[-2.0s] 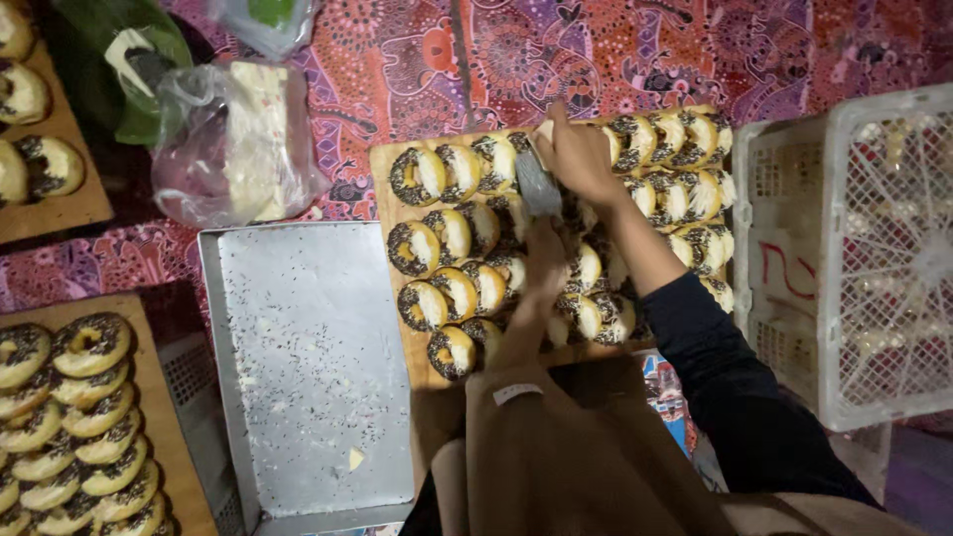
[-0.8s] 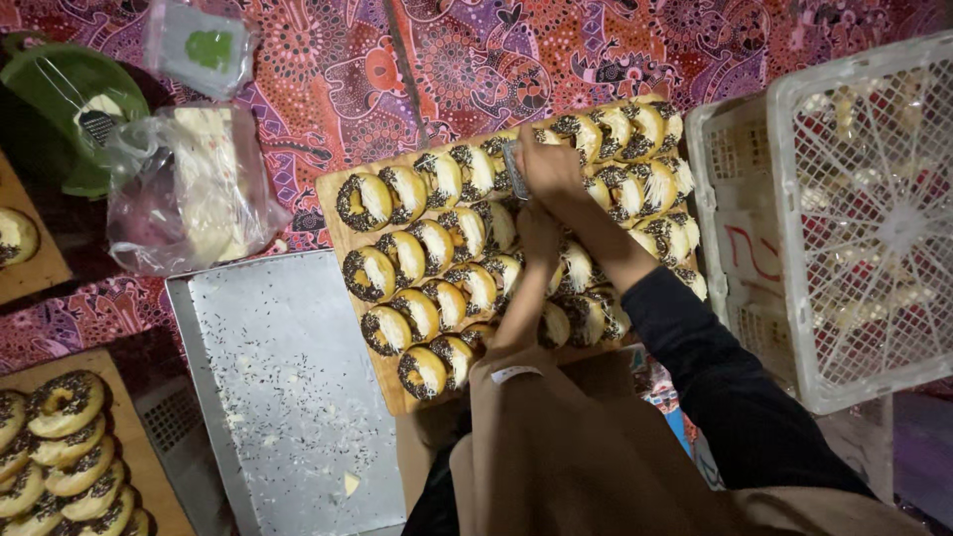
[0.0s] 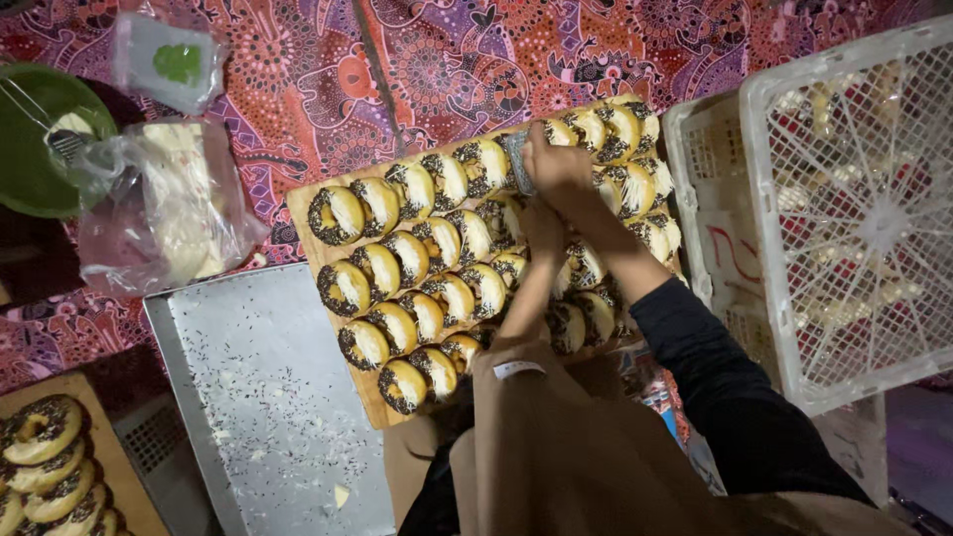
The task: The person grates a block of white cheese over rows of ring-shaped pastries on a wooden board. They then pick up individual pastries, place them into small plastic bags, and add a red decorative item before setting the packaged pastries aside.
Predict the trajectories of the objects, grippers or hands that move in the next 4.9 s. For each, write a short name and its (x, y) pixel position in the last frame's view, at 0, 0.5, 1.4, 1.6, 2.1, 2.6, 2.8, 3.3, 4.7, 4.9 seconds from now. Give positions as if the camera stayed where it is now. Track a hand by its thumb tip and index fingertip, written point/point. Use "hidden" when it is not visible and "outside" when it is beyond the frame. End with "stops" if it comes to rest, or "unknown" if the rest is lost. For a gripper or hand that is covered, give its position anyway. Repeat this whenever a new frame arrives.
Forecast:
small metal hand grater: (517, 161) (542, 211) (574, 208) (586, 159) (597, 193) (608, 138) (597, 147) (641, 135) (438, 387) (401, 451)
small piece of white cheese: hidden (538, 126) (567, 119) (618, 119) (595, 105) (630, 107) (644, 108) (681, 109) (464, 409) (406, 487)
left hand: (544, 185)/(555, 185) (555, 236)/(564, 252) (581, 232)/(594, 247) (600, 184)/(605, 192) (601, 212)/(617, 237) (625, 160)/(635, 180) (613, 166)/(633, 193) (664, 152)/(668, 163) (447, 430)/(453, 417) (420, 482)/(429, 473)
right hand: (505, 133)/(521, 111) (512, 112)/(530, 99) (546, 97)/(563, 81) (589, 97)/(609, 80) (573, 80)/(589, 65) (611, 109)/(629, 108) (607, 90)/(623, 90) (677, 83)/(699, 80) (473, 418)/(472, 384) (417, 487)/(408, 462)

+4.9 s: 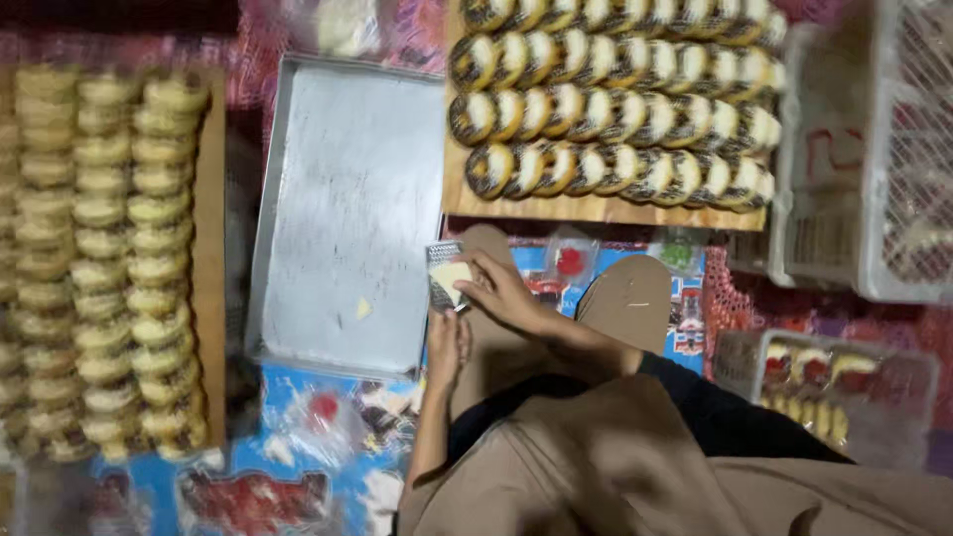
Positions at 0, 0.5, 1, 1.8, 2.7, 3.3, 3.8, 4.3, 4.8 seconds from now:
small metal hand grater: (444, 275) (409, 314) (361, 316) stops
small piece of white cheese: (451, 278) (414, 344) (362, 331) (376, 330) stops
donut with sprinkles and cheese: (490, 170) (490, 170) (490, 170) (490, 170) (490, 170) (484, 175) (542, 261) (554, 258) (655, 298)
small clear bag with red logo: (569, 261) (569, 261) (569, 261) (561, 248) (580, 263) (410, 234) (522, 240) (539, 245) (639, 294)
left hand: (451, 309)/(460, 309) (423, 338)/(437, 340) (376, 311)/(360, 330) (456, 297)/(435, 282) (549, 270)/(539, 229) (381, 239)/(393, 226) (493, 243)/(497, 202) (543, 249)/(533, 202) (610, 295)/(611, 280)
right hand: (462, 282)/(461, 259) (432, 343)/(413, 326) (574, 273)/(571, 265) (557, 264)/(551, 260) (557, 282)/(566, 247) (484, 197)/(501, 147) (523, 280)/(551, 234) (580, 263)/(584, 240) (659, 295)/(667, 279)

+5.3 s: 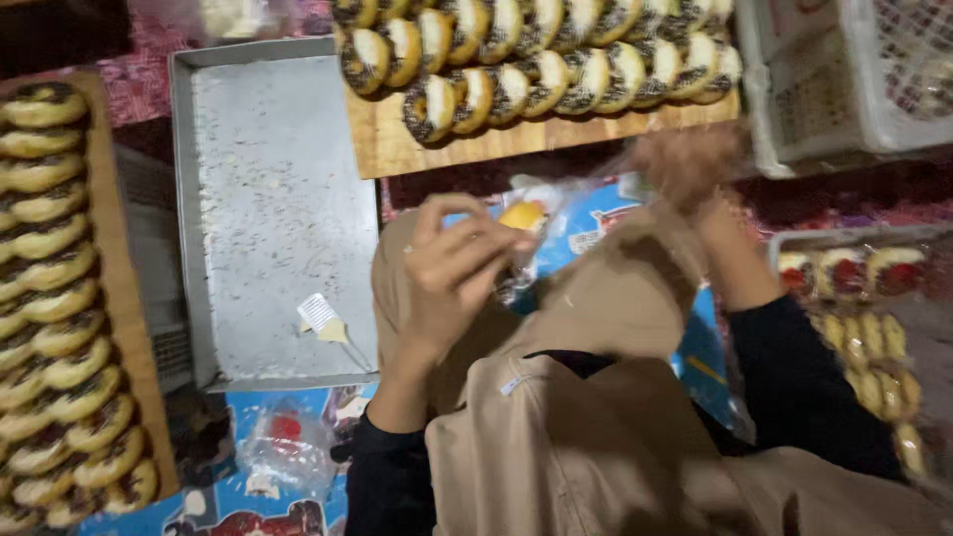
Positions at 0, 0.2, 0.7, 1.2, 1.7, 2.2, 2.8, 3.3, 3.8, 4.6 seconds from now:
donut with sprinkles and cheese: (521, 226) (473, 235) (444, 289) (462, 205) (461, 212) (461, 212) hidden hidden hidden hidden
donut with sprinkles and cheese: (429, 109) (429, 109) (429, 109) (429, 109) (429, 109) (434, 114) (467, 187) (464, 194) (539, 187) (465, 254)
small clear bag with red logo: (524, 231) (475, 244) (444, 290) (462, 206) (461, 212) (461, 212) hidden hidden hidden hidden
small clear bag with red logo: (531, 212) (531, 212) (531, 212) (534, 215) (574, 186) (344, 208) (451, 182) (453, 193) (535, 197) (464, 262)
left hand: (504, 244)/(506, 227) (451, 197)/(455, 192) (421, 295)/(419, 308) (485, 206)/(475, 187) (590, 238)/(592, 208) (305, 210)/(324, 209) (430, 194)/(426, 148) (469, 198)/(474, 165) (526, 205)/(515, 192) (420, 201)/(419, 199)
right hand: (640, 156)/(655, 123) (609, 209)/(600, 159) (496, 262)/(499, 269) (539, 204)/(536, 187) (566, 229)/(577, 189) (447, 152)/(451, 76) (462, 223)/(482, 157) (494, 196)/(495, 170) (552, 185)/(549, 163) (515, 220)/(502, 183)

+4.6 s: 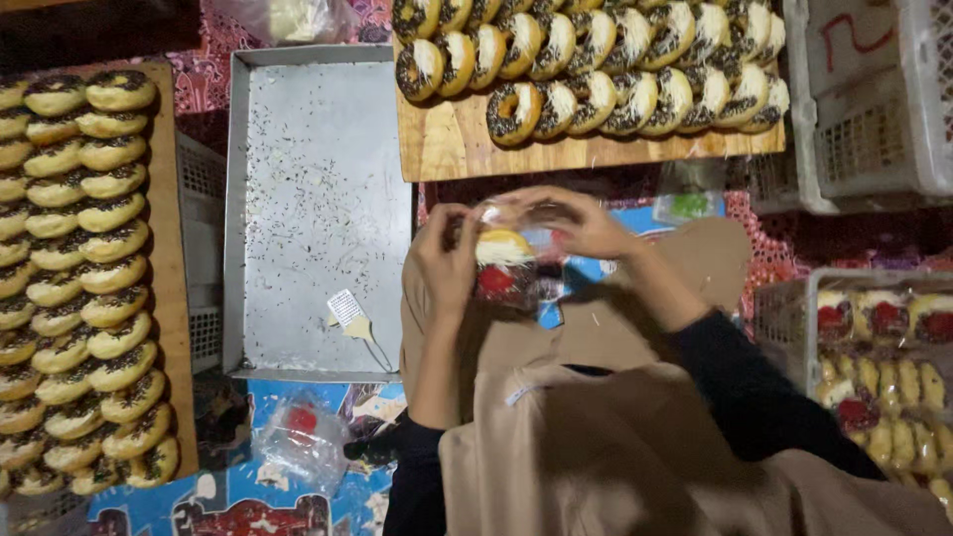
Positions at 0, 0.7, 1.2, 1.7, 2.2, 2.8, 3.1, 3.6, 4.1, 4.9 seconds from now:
donut with sprinkles and cheese: hidden (503, 222) (509, 225) (714, 338) (926, 396) (927, 393) stops
donut with sprinkles and cheese: (503, 264) (572, 278) (888, 412) (880, 394) stops
donut with sprinkles and cheese: (514, 113) (514, 113) (514, 113) (514, 113) (514, 113) (514, 113) (514, 113) (514, 113) (519, 119) (571, 201)
small clear bag with red logo: hidden (503, 222) (509, 225) (714, 344) (924, 398) (926, 396) stops
small clear bag with red logo: (502, 271) (570, 280) (884, 415) (883, 399) stops
small clear bag with red logo: (567, 232) (567, 232) (567, 232) (567, 232) (567, 232) (564, 234) (566, 238) (576, 216) (429, 189) (492, 173)
left hand: (465, 209)/(463, 206) (507, 248)/(496, 218) (507, 231)/(500, 204) (637, 259)/(649, 305) (522, 223)/(545, 234) (371, 301)/(397, 294) (488, 249)/(498, 248) (588, 242)/(580, 215) (395, 187)/(408, 178) (471, 170)/(481, 169)
right hand: (552, 234)/(542, 197) (577, 296)/(581, 268) (885, 395)/(914, 394) (739, 369)/(801, 326) (918, 399)/(952, 400) (566, 214)/(567, 208) (566, 230)/(573, 217) (584, 232)/(595, 188) (515, 156)/(535, 100) (550, 219)/(585, 173)

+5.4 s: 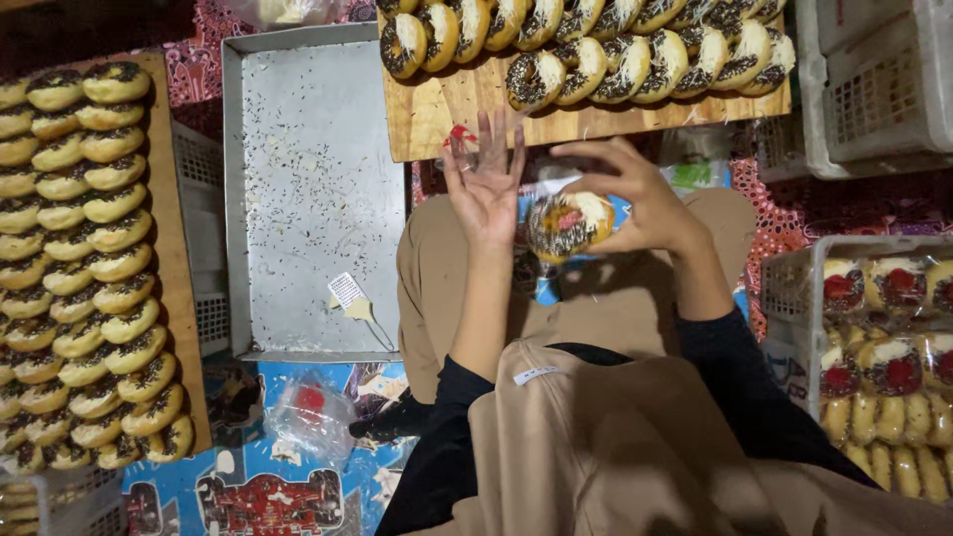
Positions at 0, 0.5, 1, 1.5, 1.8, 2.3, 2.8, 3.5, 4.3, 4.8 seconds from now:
donut with sprinkles and cheese: (570, 223) (583, 184) (544, 167) (525, 183) (516, 178) (551, 253) (531, 239) (463, 211) (494, 198) (496, 196)
small clear bag with red logo: (469, 144) (479, 146) (496, 136) (508, 174) (506, 174) (555, 250) (532, 233) (463, 211) (494, 198) (496, 196)
small clear bag with red logo: (565, 210) (565, 210) (565, 210) (565, 210) (565, 210) (565, 210) (565, 210) (565, 210) (565, 219) (584, 211)
left hand: (441, 151)/(455, 145) (449, 156)/(465, 144) (497, 162)/(495, 101) (511, 184)/(504, 137) (527, 196)/(528, 158) (570, 202)/(558, 182) (547, 207)/(536, 191) (445, 236)/(443, 239) (528, 228)/(513, 183) (582, 209)/(584, 203)
right hand: (576, 247)/(567, 189) (578, 220)/(586, 157) (520, 197)/(555, 135) (536, 219)/(541, 142) (566, 183)/(568, 147) (600, 174)/(607, 163) (565, 218)/(567, 205) (509, 222)/(512, 224) (564, 201)/(575, 187) (575, 224)/(576, 216)

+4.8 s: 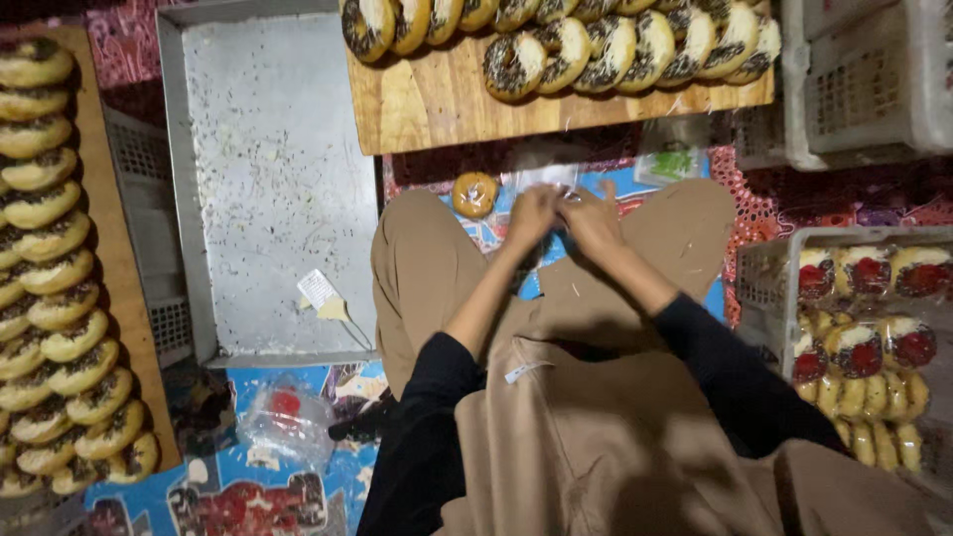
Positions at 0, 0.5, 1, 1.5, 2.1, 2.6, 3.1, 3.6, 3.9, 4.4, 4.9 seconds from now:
donut with sprinkles and cheese: (515, 65) (515, 65) (511, 140) (456, 164) (528, 198) (483, 227) (445, 242) (471, 184) stops
donut with sprinkles and cheese: (563, 55) (563, 55) (563, 55) (563, 55) (563, 55) (563, 55) (563, 55) (563, 55) (563, 55) (563, 55) (552, 131)
small clear bag with red logo: (563, 198) (424, 174) (411, 174) (444, 161) (529, 204) (479, 231) (445, 242) (471, 184) stops
small clear bag with red logo: hidden (545, 198) (545, 198) (545, 198) (545, 198) (545, 198) (545, 198) (539, 199) (559, 195) (447, 173) (438, 169)
left hand: (561, 196)/(562, 190) (414, 154)/(417, 155) (389, 175)/(407, 160) (455, 161)/(457, 130) (510, 217)/(506, 207) (457, 207)/(456, 194) (421, 252)/(418, 262) (471, 196)/(463, 182) (568, 187)/(566, 186) (428, 158)/(428, 155) (411, 161)/(432, 145)
right hand: (553, 211)/(555, 203) (509, 181)/(520, 119) (510, 180)/(541, 124) (493, 172)/(494, 147) (542, 201)/(533, 179) (637, 195)/(636, 173) (472, 248)/(476, 254) (544, 184)/(548, 178) (573, 219)/(559, 209) (523, 164)/(538, 100) (540, 149)/(570, 105)

